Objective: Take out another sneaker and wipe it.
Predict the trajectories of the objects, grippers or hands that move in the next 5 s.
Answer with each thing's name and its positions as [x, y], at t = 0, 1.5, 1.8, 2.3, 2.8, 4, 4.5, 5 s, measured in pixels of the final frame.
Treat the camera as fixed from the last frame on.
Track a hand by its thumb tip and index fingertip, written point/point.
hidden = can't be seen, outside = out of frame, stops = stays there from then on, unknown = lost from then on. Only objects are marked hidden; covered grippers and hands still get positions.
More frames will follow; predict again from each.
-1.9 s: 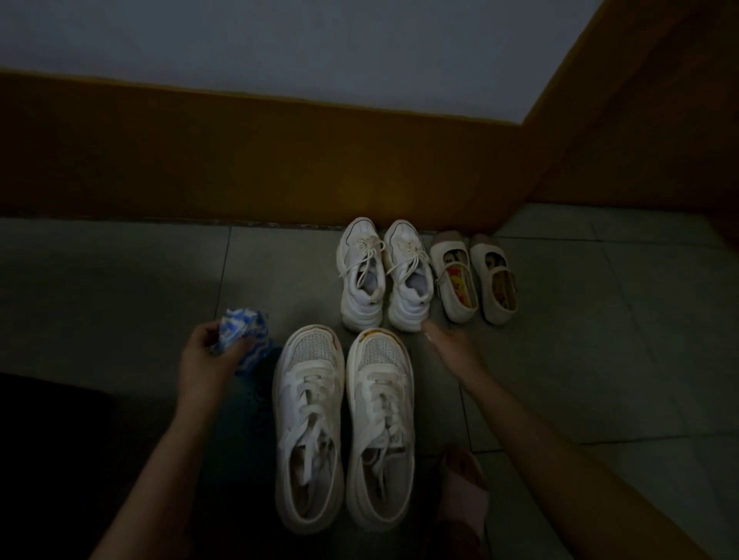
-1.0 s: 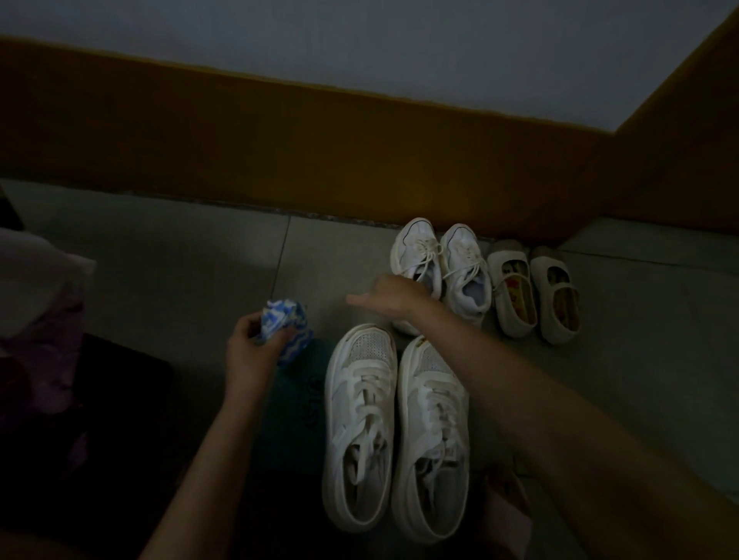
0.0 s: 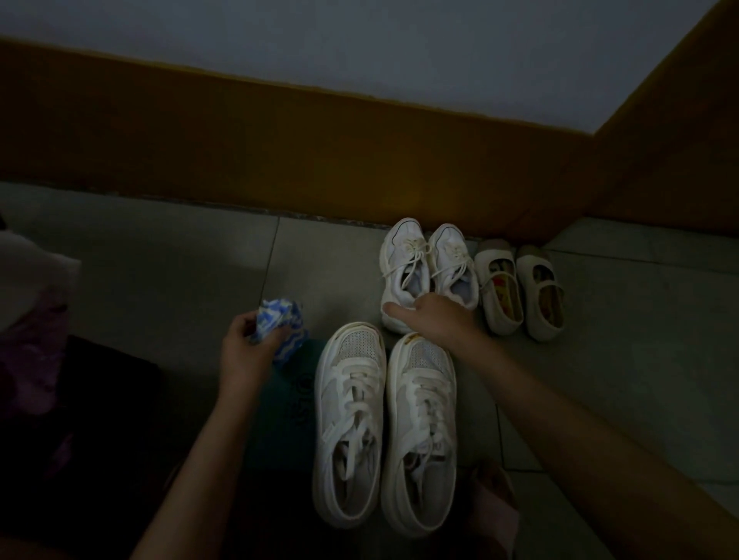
blue and white cloth: [279, 327] [257, 297] [279, 297] [365, 303] [430, 283] [420, 326] [441, 337] [461, 374]
white mesh sneaker: [419, 433] [419, 433] [419, 433] [419, 433] [419, 433] [421, 414] stops
left hand: [284, 327]/[267, 313] [257, 290]/[242, 277] [283, 291]/[272, 275] [372, 314]/[356, 277] [420, 279]/[406, 279] [443, 404]/[405, 368] stops
right hand: [385, 305]/[413, 318] [286, 382]/[274, 371] [314, 337]/[312, 319] [365, 291]/[366, 284] [429, 282]/[422, 263] [417, 330]/[404, 318] [438, 341]/[429, 327] [453, 381]/[449, 360]

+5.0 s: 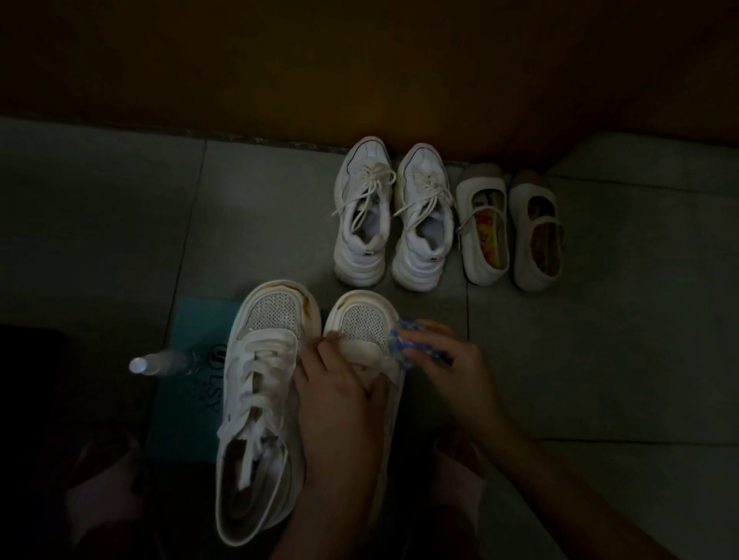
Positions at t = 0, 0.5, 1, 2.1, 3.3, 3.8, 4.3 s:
blue and white cloth: [412, 345] [353, 271] [355, 296] [445, 306] [399, 290] [425, 340] [412, 285]
left hand: [381, 381]/[335, 336] [386, 377]/[336, 331] [383, 375]/[339, 333] [391, 384]/[348, 338] [389, 382]/[348, 334] [389, 383]/[348, 336] [389, 391]/[350, 342]
right hand: [403, 352]/[397, 328] [350, 263]/[340, 254] [346, 295]/[336, 298] [454, 299]/[447, 290] [382, 295]/[379, 288] [410, 349]/[414, 341] [406, 284]/[398, 263]

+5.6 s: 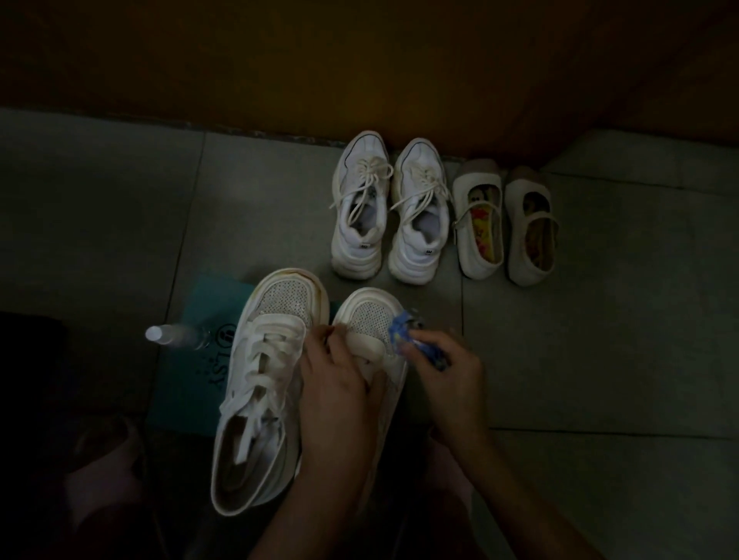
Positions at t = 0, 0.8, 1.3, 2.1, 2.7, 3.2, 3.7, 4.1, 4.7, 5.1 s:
blue and white cloth: [413, 338] [453, 315] [425, 315] [428, 314] [421, 319] [415, 253] [352, 287] [396, 293] [412, 388] [342, 296]
white mesh sneaker: [356, 390] [362, 406] [362, 406] [362, 406] [362, 406] [357, 396] [360, 393] stops
left hand: [378, 376]/[343, 329] [388, 322]/[381, 296] [400, 301]/[400, 298] [417, 320]/[415, 291] [413, 323]/[412, 320] [387, 355]/[369, 316] [388, 386]/[344, 324] [384, 383]/[347, 328] [390, 376]/[345, 329] [383, 383]/[340, 330]
right hand: [399, 345]/[404, 336] [474, 301]/[448, 299] [442, 314]/[426, 302] [434, 327]/[448, 287] [425, 323]/[418, 293] [407, 263]/[403, 218] [348, 289]/[338, 282] [396, 301]/[382, 282] [413, 389]/[406, 374] [345, 291]/[329, 296]

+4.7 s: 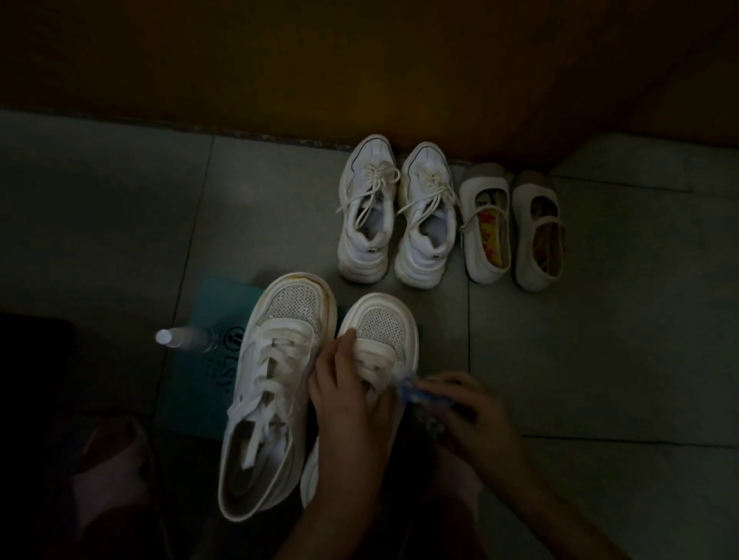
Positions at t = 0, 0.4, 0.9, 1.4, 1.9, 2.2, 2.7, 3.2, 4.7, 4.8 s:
blue and white cloth: [420, 395] [350, 301] [359, 314] [350, 327] [412, 322] [416, 372] [505, 304] [413, 381] [413, 464] [380, 441]
white mesh sneaker: [366, 397] [366, 396] [367, 397] [367, 398] [367, 399] [366, 399] [365, 409] [364, 409] [348, 495] [348, 495]
left hand: [397, 382]/[352, 335] [390, 388]/[347, 335] [383, 387]/[345, 338] [386, 388]/[346, 341] [387, 386]/[352, 339] [388, 386]/[350, 338] [386, 408]/[345, 341] [370, 398]/[345, 345] [369, 421]/[396, 406] [356, 416]/[390, 404]
right hand: [420, 396]/[415, 380] [352, 296]/[336, 301] [360, 299]/[345, 306] [351, 309]/[332, 319] [414, 326]/[401, 304] [413, 381]/[403, 355] [501, 307]/[490, 277] [417, 392]/[417, 362] [405, 471]/[435, 447] [368, 446]/[388, 429]

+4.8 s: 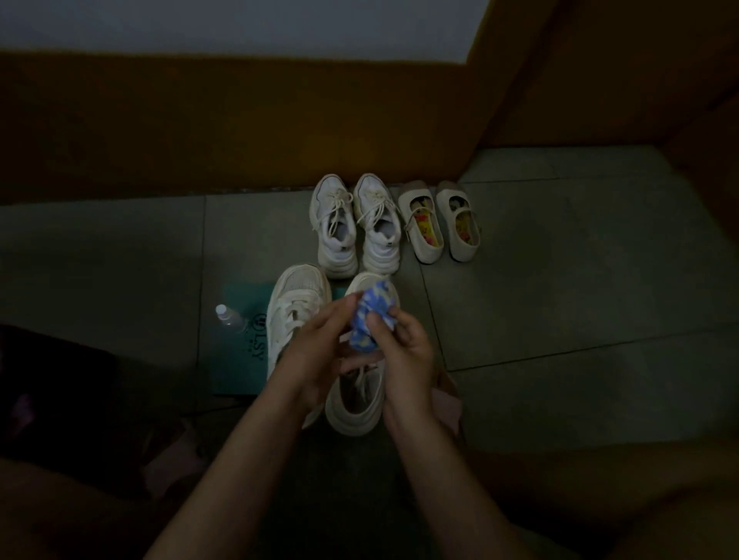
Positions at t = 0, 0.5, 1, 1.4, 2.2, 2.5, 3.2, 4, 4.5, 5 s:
blue and white cloth: [373, 314] [289, 288] [362, 264] [382, 272] [388, 258] [390, 268] [362, 349] [348, 420] [312, 337] [341, 289]
white mesh sneaker: [360, 356] [363, 350] [374, 352] [375, 353] [373, 354] [373, 354] [378, 348] [365, 353] stops
left hand: [357, 299]/[374, 296] [282, 279]/[288, 284] [363, 259]/[363, 250] [381, 274]/[387, 266] [385, 253]/[390, 246] [384, 270]/[390, 265] [360, 361]/[366, 351] [353, 429]/[359, 423] [298, 327]/[311, 326] [297, 278]/[297, 278]
right hand: [367, 317]/[376, 307] [326, 344]/[388, 308] [372, 353]/[399, 319] [379, 354]/[397, 326] [381, 352]/[396, 327] [381, 352]/[394, 328] [381, 350]/[398, 321] [360, 348]/[386, 315] [341, 320]/[341, 290] [334, 290]/[338, 272]

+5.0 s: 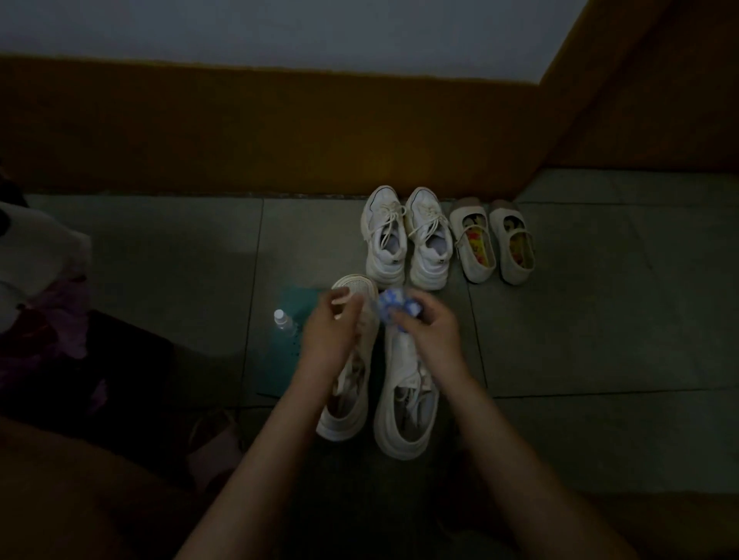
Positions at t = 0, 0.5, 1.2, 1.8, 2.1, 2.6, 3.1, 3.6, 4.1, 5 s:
blue and white cloth: [398, 307] [399, 259] [348, 261] [361, 282] [361, 307] [338, 254] [347, 271] [367, 314] [355, 254] [353, 277]
left hand: [358, 294]/[357, 293] [370, 335]/[327, 309] [346, 333]/[327, 311] [336, 332]/[325, 315] [336, 333]/[324, 313] [338, 332]/[325, 311] [337, 335]/[327, 314] [346, 335]/[323, 313] [365, 333]/[326, 306] [362, 330]/[325, 305]
right hand: [391, 308]/[396, 290] [395, 257]/[395, 246] [343, 261]/[347, 265] [364, 285]/[359, 272] [367, 308]/[356, 295] [337, 253]/[344, 262] [347, 268]/[353, 273] [370, 315]/[359, 306] [354, 247]/[359, 258] [345, 278]/[352, 277]

